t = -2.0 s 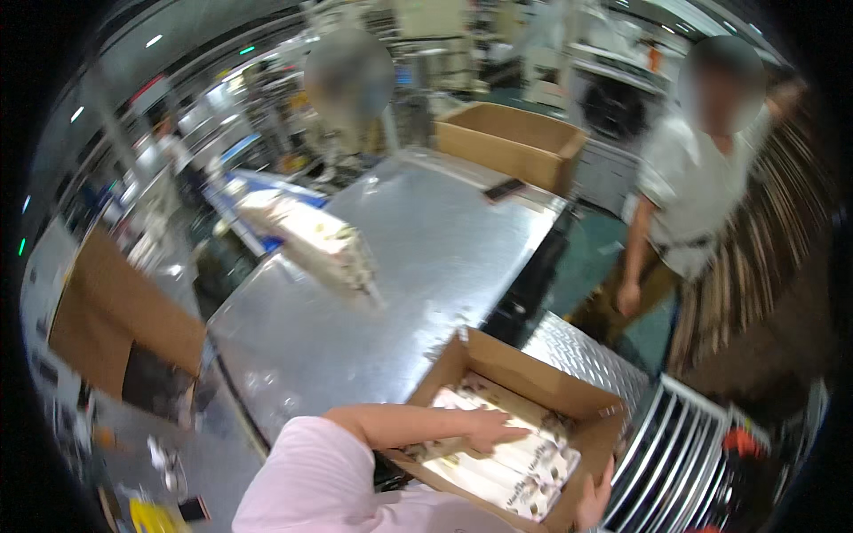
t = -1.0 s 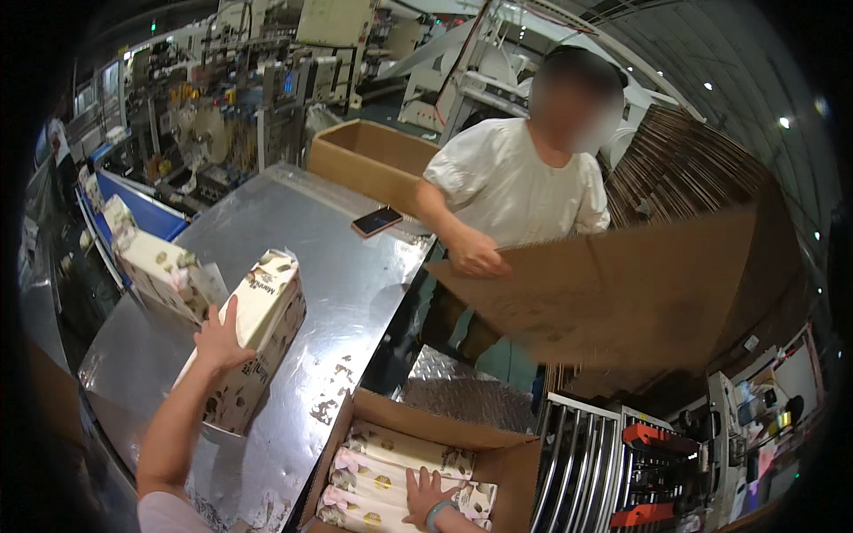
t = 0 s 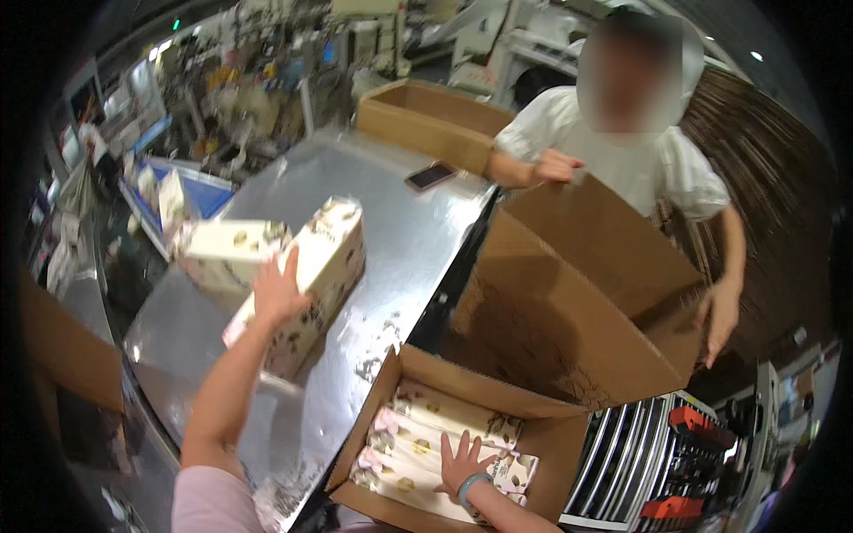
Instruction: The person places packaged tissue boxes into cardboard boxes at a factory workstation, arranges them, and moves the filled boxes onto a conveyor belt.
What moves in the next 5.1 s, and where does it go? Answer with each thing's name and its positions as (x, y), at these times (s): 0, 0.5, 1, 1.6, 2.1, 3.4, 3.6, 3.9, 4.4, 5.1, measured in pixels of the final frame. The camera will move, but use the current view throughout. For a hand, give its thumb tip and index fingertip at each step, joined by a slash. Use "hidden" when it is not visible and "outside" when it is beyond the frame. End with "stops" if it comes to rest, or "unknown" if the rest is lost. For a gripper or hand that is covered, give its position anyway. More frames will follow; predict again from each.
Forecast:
brown cardboard box: (453, 446) (453, 446) (453, 446) (453, 446) (453, 446) (451, 438) (530, 470) (642, 460) (708, 456) (716, 472)
floral tissue pack: (304, 286) (309, 298) (479, 340) (475, 419) (475, 413) hidden hidden hidden hidden hidden
left hand: (308, 300)/(292, 248) (311, 318)/(301, 260) (329, 392)/(349, 355) (457, 428)/(498, 431) (378, 373)/(369, 338) (377, 405)/(371, 385) (432, 450)/(435, 443) (589, 458)/(576, 440) (660, 422)/(648, 419) (484, 451)/(475, 449)
right hand: (433, 487)/(449, 437) (428, 480)/(439, 427) (430, 483)/(438, 438) (421, 491)/(429, 442) (578, 475)/(612, 443) (544, 458)/(536, 462) (611, 456)/(599, 465) (699, 429)/(702, 426) (701, 483)/(711, 476) outside

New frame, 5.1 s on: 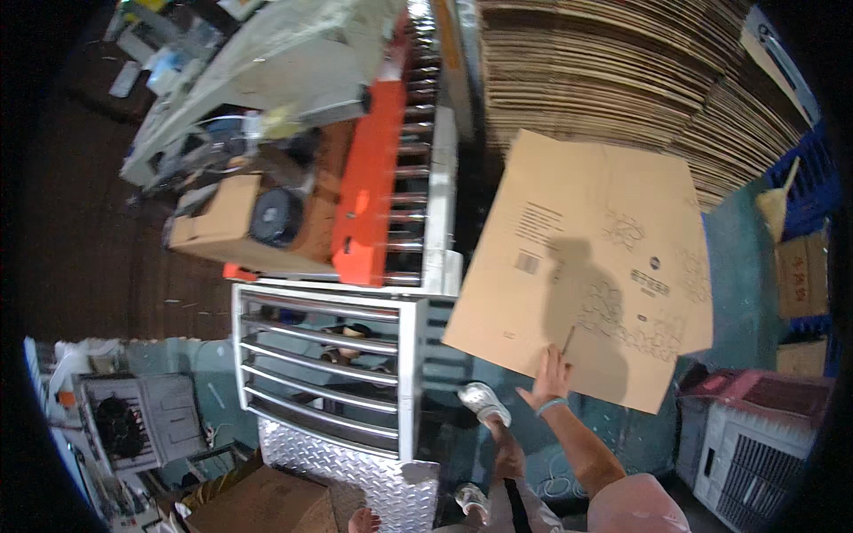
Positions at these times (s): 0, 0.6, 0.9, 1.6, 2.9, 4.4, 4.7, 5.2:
brown cardboard box: (586, 266) (608, 330) outside outside outside (333, 507) outside outside
left hand: (367, 512)/(373, 510) outside unknown
right hand: (532, 379)/(556, 350) (647, 497)/(635, 482) unknown

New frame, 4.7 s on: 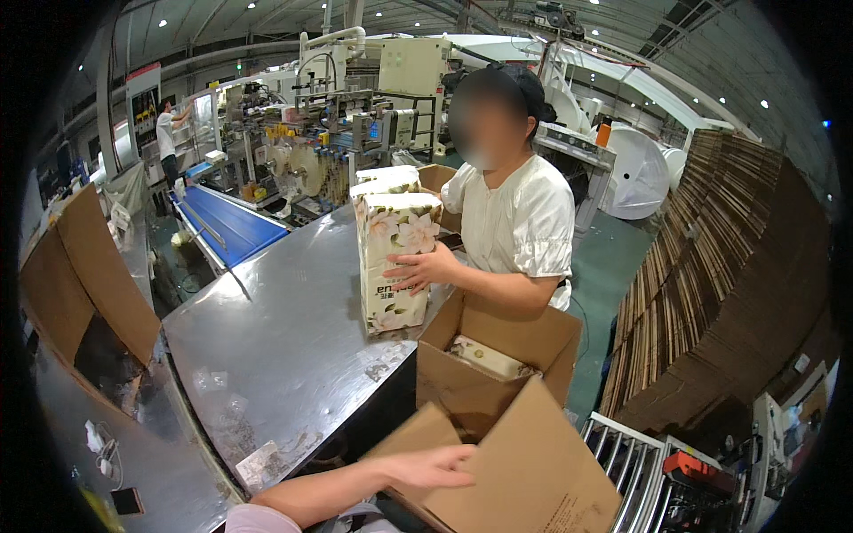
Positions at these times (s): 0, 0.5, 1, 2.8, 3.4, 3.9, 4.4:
brown cardboard box: (507, 473) (445, 443) (466, 452) (454, 451) stops
left hand: (474, 481)/(489, 469) (390, 418)/(400, 383) (368, 422)/(382, 387) (372, 430)/(378, 415) stops
right hand: (579, 501)/(565, 496) (522, 480)/(567, 455) (547, 494)/(580, 465) (526, 481)/(556, 449) (533, 484)/(565, 456) (538, 485)/(569, 455) (545, 481)/(572, 457)

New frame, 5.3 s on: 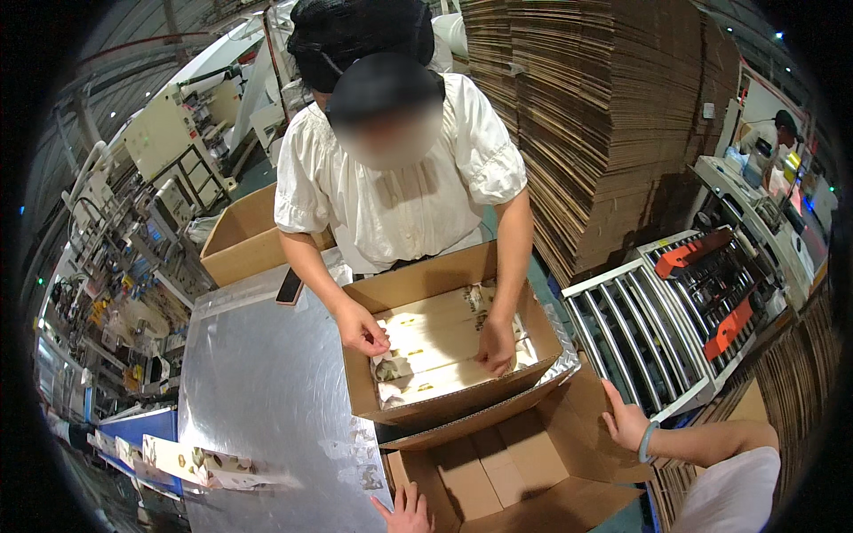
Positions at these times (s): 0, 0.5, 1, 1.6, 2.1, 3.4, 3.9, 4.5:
pair of floral tissue packs: (197, 465) (197, 465) (197, 465) (197, 465) (197, 465) (271, 481) outside (522, 489)
right hand: (607, 418)/(610, 376) (607, 418)/(610, 377) (603, 421)/(607, 379) (601, 424)/(603, 379) (599, 431)/(598, 388) (293, 479)/(322, 445) outside/(481, 481) (516, 510)/(493, 508)

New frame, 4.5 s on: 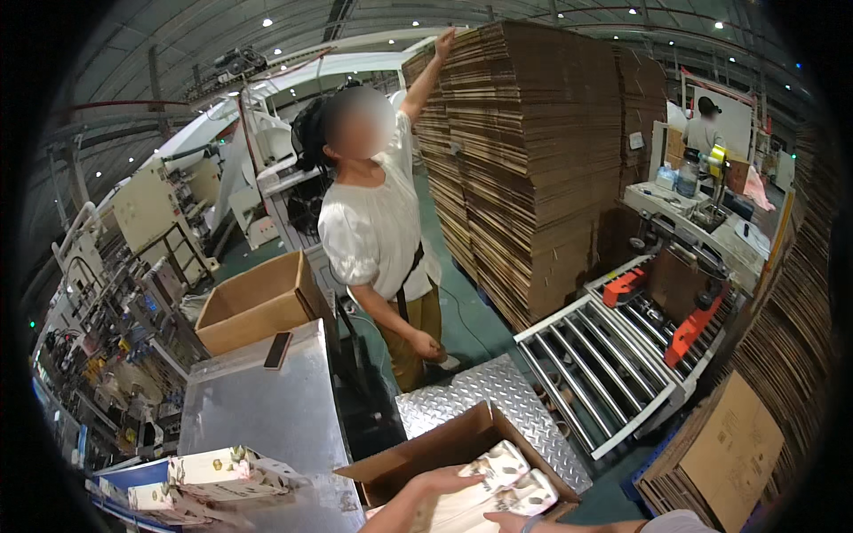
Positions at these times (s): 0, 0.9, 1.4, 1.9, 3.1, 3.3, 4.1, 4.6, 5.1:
floral tissue pack: (233, 474) (238, 478) (288, 477) (500, 468) hidden hidden hidden hidden hidden
floral tissue pack: (171, 504) (171, 504) hidden hidden (323, 506) (326, 507) (339, 496) (354, 496) (388, 429)
floral tissue pack: hidden hidden hidden hidden (176, 492) (181, 497) (299, 517) (300, 518) (282, 475)
floral tissue pack: hidden hidden hidden hidden (133, 488) (133, 488) (193, 489) (238, 520) (196, 494)
left hand: (487, 480)/(483, 471) (231, 457)/(219, 450) (291, 509)/(253, 478) outside/(399, 505) (302, 496)/(283, 480) (207, 482)/(174, 474) (192, 473)/(187, 476) (247, 517)/(259, 517) outside/(231, 508)
right hand: (481, 516)/(464, 520) (482, 532)/(479, 525) (471, 513)/(467, 497) (457, 512)/(455, 493) (357, 511)/(342, 473) (326, 514)/(318, 471) (323, 499)/(331, 475) (321, 496)/(329, 488) (368, 532)/(348, 507)

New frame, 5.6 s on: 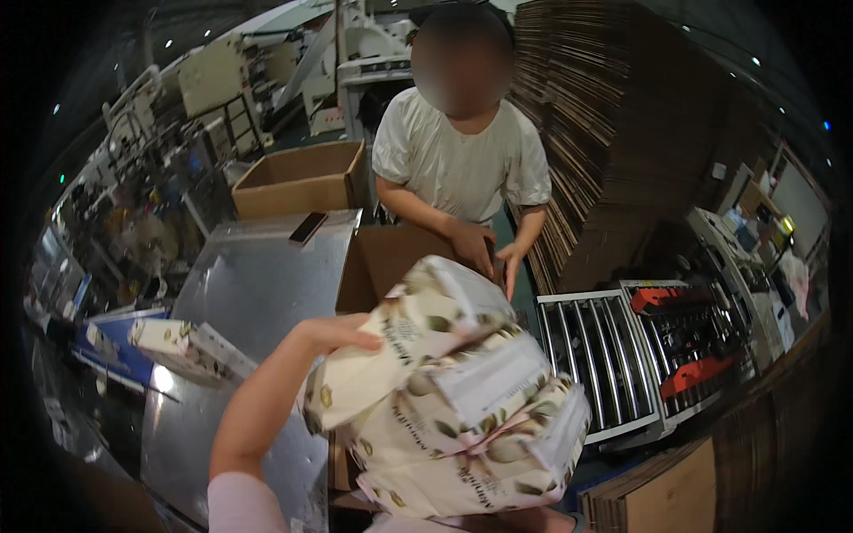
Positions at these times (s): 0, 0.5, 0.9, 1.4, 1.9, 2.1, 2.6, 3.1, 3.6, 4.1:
floral tissue pack: (486, 466) (362, 469) (388, 452) hidden hidden hidden hidden hidden hidden (328, 472)
floral tissue pack: (446, 406) (427, 431) hidden hidden hidden hidden hidden hidden hidden (345, 437)
floral tissue pack: (400, 340) (413, 389) (427, 409) (411, 398) stops
left hand: (381, 352)/(392, 338) (465, 414)/(465, 390) (477, 391)/(475, 382) (445, 426)/(447, 398) (421, 428)/(419, 403) (420, 428)/(416, 402) (423, 429)/(421, 404) (421, 430)/(420, 404) (423, 427)/(422, 401) (314, 390)/(312, 379)
right hand: (487, 522)/(482, 509) (475, 467)/(501, 416) (510, 476)/(520, 443) (448, 423)/(459, 391) (453, 428)/(462, 398) (450, 430)/(457, 399) (434, 441)/(438, 410) (430, 440)/(433, 412) (433, 436)/(434, 408) (471, 409)/(475, 380)

